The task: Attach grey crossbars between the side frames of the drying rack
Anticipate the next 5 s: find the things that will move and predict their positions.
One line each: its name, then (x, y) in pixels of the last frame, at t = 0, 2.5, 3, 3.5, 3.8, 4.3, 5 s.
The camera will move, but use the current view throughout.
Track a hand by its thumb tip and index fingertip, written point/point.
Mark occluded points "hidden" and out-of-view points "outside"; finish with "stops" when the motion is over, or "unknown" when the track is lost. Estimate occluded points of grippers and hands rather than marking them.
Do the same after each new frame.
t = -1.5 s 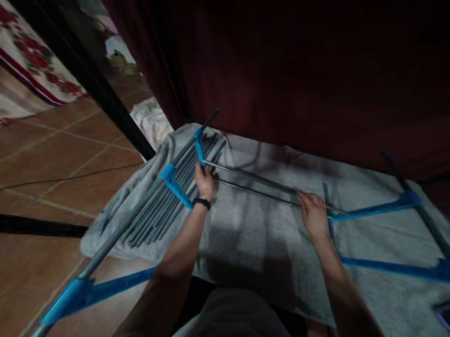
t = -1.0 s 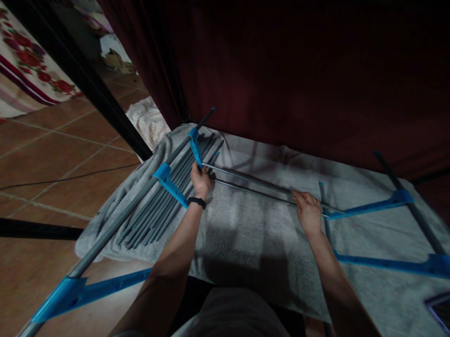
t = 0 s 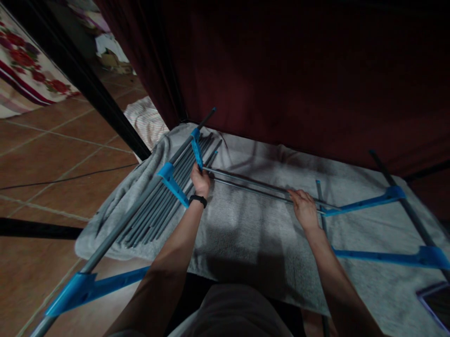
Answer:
grey metal crossbar: hidden hidden hidden hidden (240, 124) (262, 195) (258, 214)
right hand: (293, 198)/(285, 191) (274, 230)/(267, 221) (274, 229)/(267, 221) (274, 228)/(266, 220) (275, 229)/(267, 219) (282, 226)/(277, 220) (305, 226)/(302, 227)

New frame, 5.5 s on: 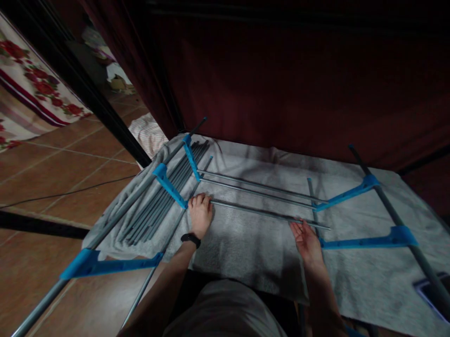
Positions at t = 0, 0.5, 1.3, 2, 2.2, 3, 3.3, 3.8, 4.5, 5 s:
grey metal crossbar: (260, 212) (261, 211) (258, 212) (256, 211) (256, 211) (252, 210) (248, 209) (247, 208) stops
left hand: (209, 205)/(213, 200) (207, 198)/(199, 194) (206, 196)/(199, 198) (206, 196)/(203, 199) (206, 196)/(203, 200) (209, 197)/(204, 201) (206, 195)/(203, 202) (210, 198)/(205, 201) stops

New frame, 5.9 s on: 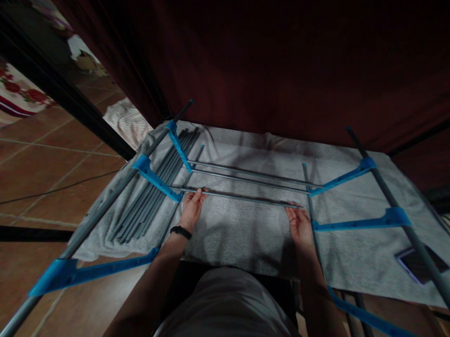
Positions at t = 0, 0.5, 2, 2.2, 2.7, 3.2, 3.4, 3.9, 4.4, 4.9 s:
grey metal crossbar: (238, 198) (239, 197) (242, 199) (242, 199) (245, 201) (246, 201) (246, 202) (254, 199) (255, 200) (258, 201)
left hand: (203, 188)/(200, 192) (202, 187)/(198, 193) (186, 183)/(196, 190) (190, 183)/(197, 191) (194, 184)/(197, 192) (178, 187)/(194, 187) (179, 187)/(193, 186) (197, 185)/(198, 191) (183, 186)/(196, 187) (193, 184)/(197, 190)

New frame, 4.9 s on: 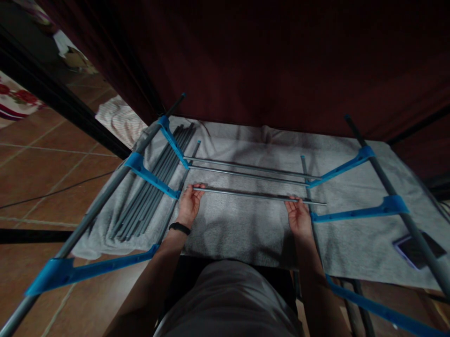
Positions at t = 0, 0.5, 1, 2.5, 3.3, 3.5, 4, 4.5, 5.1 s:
grey metal crossbar: (256, 195) (255, 194) (255, 194) (250, 194) (248, 193) (248, 194) (246, 194) (242, 193) (243, 193)
left hand: (191, 181)/(195, 187) (190, 180)/(194, 188) (202, 185)/(196, 189) stops

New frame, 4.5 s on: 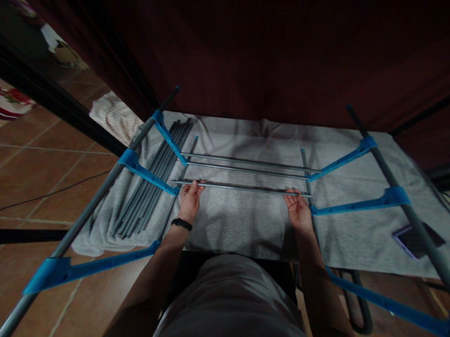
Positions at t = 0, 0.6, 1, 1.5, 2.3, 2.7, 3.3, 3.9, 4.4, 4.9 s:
grey metal crossbar: (241, 188) (242, 188) (239, 187) (237, 187) (233, 187) (233, 187) (234, 186) (235, 187) (235, 187) (224, 186)
left hand: (197, 178)/(193, 187) (200, 181)/(194, 187) (198, 179)/(193, 188) (197, 177)/(193, 187) (198, 179)/(193, 188) (200, 181)/(195, 185) (199, 180)/(194, 187) (200, 180)/(195, 186) (200, 180)/(194, 186) (212, 181)/(207, 186)

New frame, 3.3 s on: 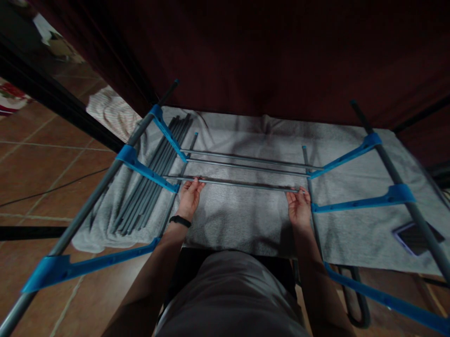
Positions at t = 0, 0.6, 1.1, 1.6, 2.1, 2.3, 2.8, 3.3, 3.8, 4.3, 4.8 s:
grey metal crossbar: (235, 183) (235, 184) (235, 184) (225, 183) (203, 163) (198, 158) (214, 182) (217, 184) (222, 186) (227, 183) (215, 146)
left hand: (199, 177)/(194, 184) (200, 177)/(195, 183) (200, 177)/(194, 183) (213, 178)/(207, 183) (241, 185)/(237, 186) (244, 189)/(240, 191) (252, 204)/(247, 207) (263, 213)/(257, 215) (278, 230)/(273, 230) (283, 235)/(277, 235) (267, 215)/(264, 215)
right hand: (299, 189)/(301, 190) (298, 189)/(301, 190) (297, 189)/(301, 192) (293, 196)/(295, 195) (267, 210)/(269, 208) (257, 214)/(259, 213) (268, 233)/(269, 238) (273, 239)/(271, 241) (271, 241)/(266, 236) (270, 244)/(266, 241) (264, 238)/(263, 237)

